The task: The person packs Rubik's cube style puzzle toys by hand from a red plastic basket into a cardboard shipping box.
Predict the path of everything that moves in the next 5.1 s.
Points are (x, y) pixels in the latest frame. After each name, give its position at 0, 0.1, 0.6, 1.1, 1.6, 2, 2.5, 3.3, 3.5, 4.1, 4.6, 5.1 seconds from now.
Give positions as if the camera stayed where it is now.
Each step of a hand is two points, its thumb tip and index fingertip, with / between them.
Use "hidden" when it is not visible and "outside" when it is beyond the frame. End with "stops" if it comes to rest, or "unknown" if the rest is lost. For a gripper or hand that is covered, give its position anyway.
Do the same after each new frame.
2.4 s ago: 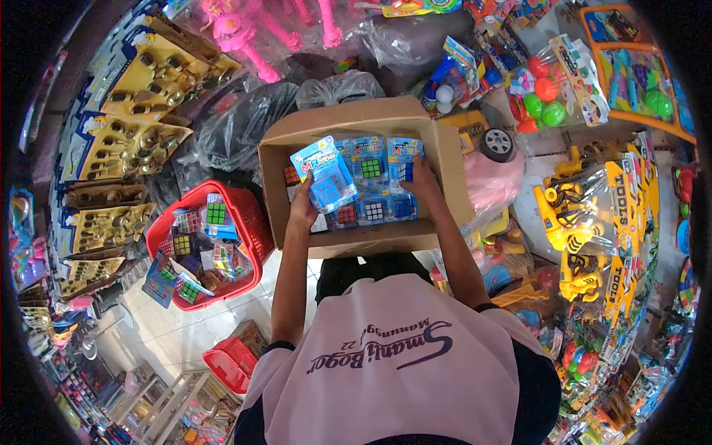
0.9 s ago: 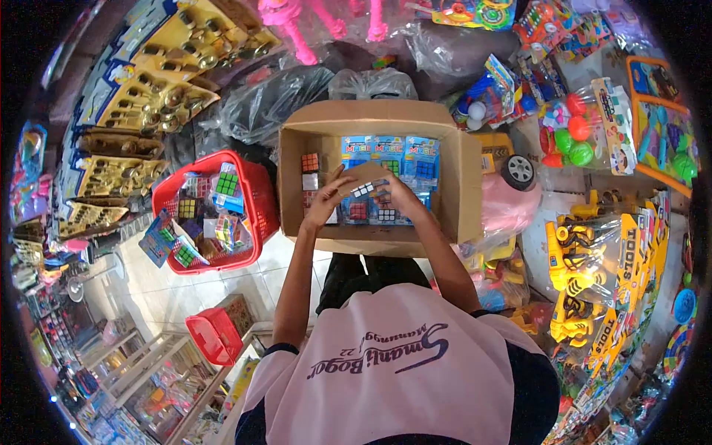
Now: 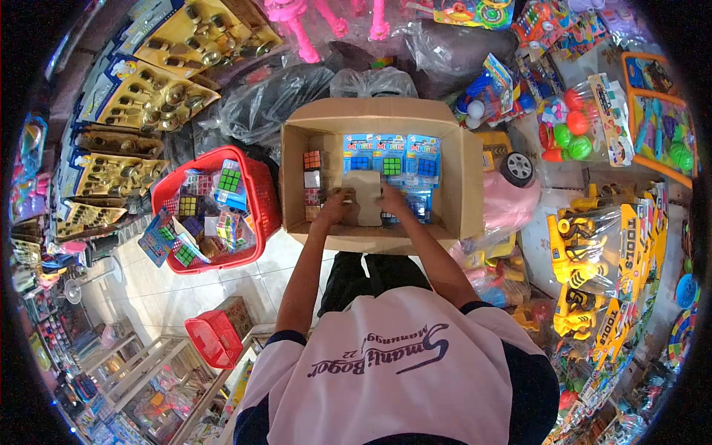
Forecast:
open cardboard box: (378, 176) (378, 176) (378, 176) (378, 176) (373, 175) (381, 163) (389, 162) stops
carded puzzle cube pack, blue face: (362, 198) (362, 199) (361, 199) (370, 185) stops
puzzle cube pack with brown card back: hidden hidden hidden hidden hidden hidden hidden hidden hidden (168, 242) (168, 238) (152, 245)
left hand: (352, 207)/(354, 189) (351, 209)/(352, 192) (356, 190)/(351, 179) (336, 188)/(331, 175) (293, 198)/(282, 183) (300, 190)/(293, 175) (308, 188)/(297, 169) (315, 259)/(315, 256) (307, 265)/(309, 261) (192, 294)/(192, 288) (183, 264)/(174, 252) (167, 265)/(150, 250)
right hand: (372, 201)/(376, 185) (373, 203)/(381, 185) (373, 189)/(382, 180) (401, 187)/(405, 177) (456, 202)/(468, 185) (468, 181)/(476, 167) (472, 182)/(483, 168) (386, 252)/(389, 250) (359, 248)/(362, 247) (227, 292)/(230, 289) (185, 249)/(187, 239) (171, 255)/(172, 247)

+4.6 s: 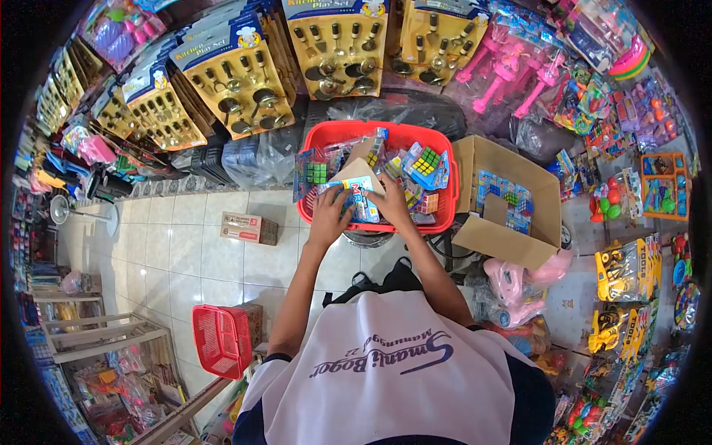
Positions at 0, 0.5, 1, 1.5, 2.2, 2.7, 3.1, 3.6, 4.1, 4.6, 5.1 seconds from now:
carded Magic puzzle cube pack: (352, 198) (365, 189) (376, 199) (404, 190) (502, 192) (541, 181) (547, 202) (524, 213) (511, 222) stops
puzzle cube pack with brown card back: (358, 169) (357, 160) (355, 168) (375, 164) (492, 166) (532, 160) (520, 163) (510, 167) (516, 169) (507, 176) (533, 186)
left hand: (350, 208)/(349, 190) (352, 193)/(336, 166) (358, 192)/(360, 175) (382, 185)/(382, 173) (492, 185)/(492, 177) (531, 166)/(531, 170) (513, 158)/(506, 159) (504, 161)/(495, 160) (509, 162)/(502, 164) (499, 169)/(496, 173) (526, 181)/(523, 180)
right hand: (367, 192)/(375, 183) (380, 182)/(383, 176) (396, 175)/(394, 164) (425, 206)/(421, 204) (517, 202)/(512, 204) (550, 187)/(546, 190) (557, 198)/(554, 199) (529, 212)/(528, 209) (518, 222)/(514, 221) (516, 227)/(521, 219) (541, 198)/(534, 201)

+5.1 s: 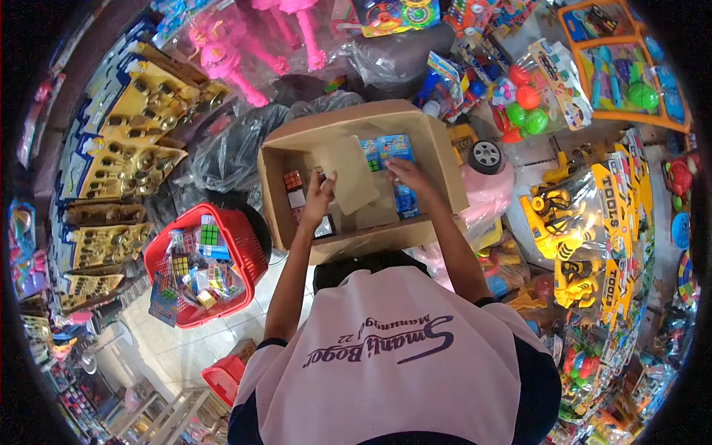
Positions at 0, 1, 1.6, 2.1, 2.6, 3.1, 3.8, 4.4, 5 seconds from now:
puzzle cube pack with brown card back: (347, 174) (404, 192) (404, 193) (406, 200) (402, 190) stops
left hand: (332, 176)/(332, 172) (375, 197)/(377, 174) (368, 206)/(376, 183) (365, 212)/(377, 184) (371, 212)/(366, 191) (312, 295)/(311, 291) (219, 339)/(219, 334) (157, 320)/(152, 315) (139, 313)/(140, 307)
right hand: (386, 165)/(385, 168) (419, 187)/(421, 181) (404, 191)/(406, 161) (401, 210)/(396, 169) (403, 211)/(405, 195) (386, 271)/(389, 271) (252, 331)/(256, 327) (162, 314)/(146, 304) (148, 292)/(146, 282)

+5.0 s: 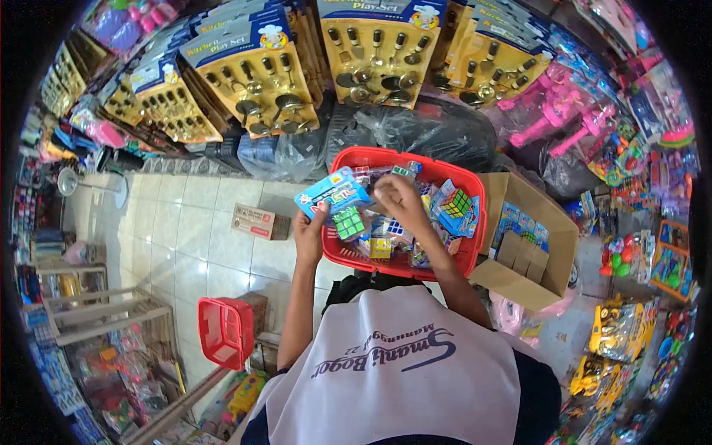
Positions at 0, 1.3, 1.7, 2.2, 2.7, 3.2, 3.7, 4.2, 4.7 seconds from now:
carded puzzle cube pack, green and white faces: (337, 202) (352, 204) (369, 204) (380, 200) (368, 193) (413, 227) (486, 233) (518, 237) (525, 225)
blue carded puzzle cube pack: (389, 181) (387, 199) (394, 216) (401, 217) (394, 211) (425, 251) (489, 256) (520, 257) (526, 246)
carded puzzle cube pack, red and green faces: (455, 208) (455, 208) (457, 206) (455, 204) (472, 201) (481, 226) (533, 253) (560, 246) (551, 236)
left hand: (323, 203)/(326, 196) (330, 199)/(341, 188) (357, 197)/(368, 190) (374, 190)/(384, 185) (364, 183)/(371, 175) (422, 215)/(429, 211) (506, 225)/(509, 222) (539, 230)/(538, 226) (545, 215)/(545, 213)
right hand: (377, 195)/(380, 183) (393, 225)/(399, 214) (441, 226)/(448, 217) (451, 232)/(472, 219) (485, 221)/(491, 212) (500, 239)/(518, 226) (547, 264)/(552, 257) (572, 260)/(577, 252) (567, 248)/(565, 248)

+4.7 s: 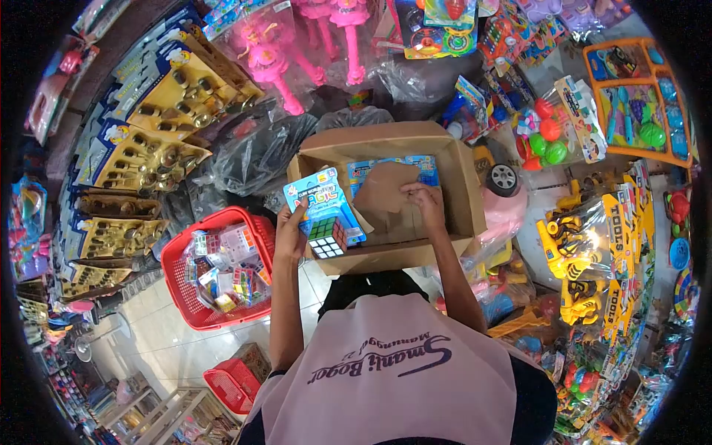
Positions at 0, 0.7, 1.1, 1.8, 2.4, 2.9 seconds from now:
carded puzzle cube pack, green and white faces: (318, 211) (312, 198) (316, 197) (303, 205) (305, 206) (312, 205)
blue carded puzzle cube pack: (353, 222) (343, 209) (347, 209) (337, 213) (339, 214) (344, 212)
carded puzzle cube pack, red and green faces: (386, 187) (384, 190) (387, 201) (369, 181) stops
left hand: (305, 201)/(310, 194) (298, 188)/(303, 182) (302, 187)/(306, 181) (290, 197)/(295, 190) (292, 198)/(297, 191) (299, 196)/(303, 190)
right hand: (412, 191)/(409, 192) (396, 191)/(421, 169) (401, 198)/(411, 190) (380, 177)/(380, 171) (382, 185)/(379, 164) (375, 190)/(364, 173)

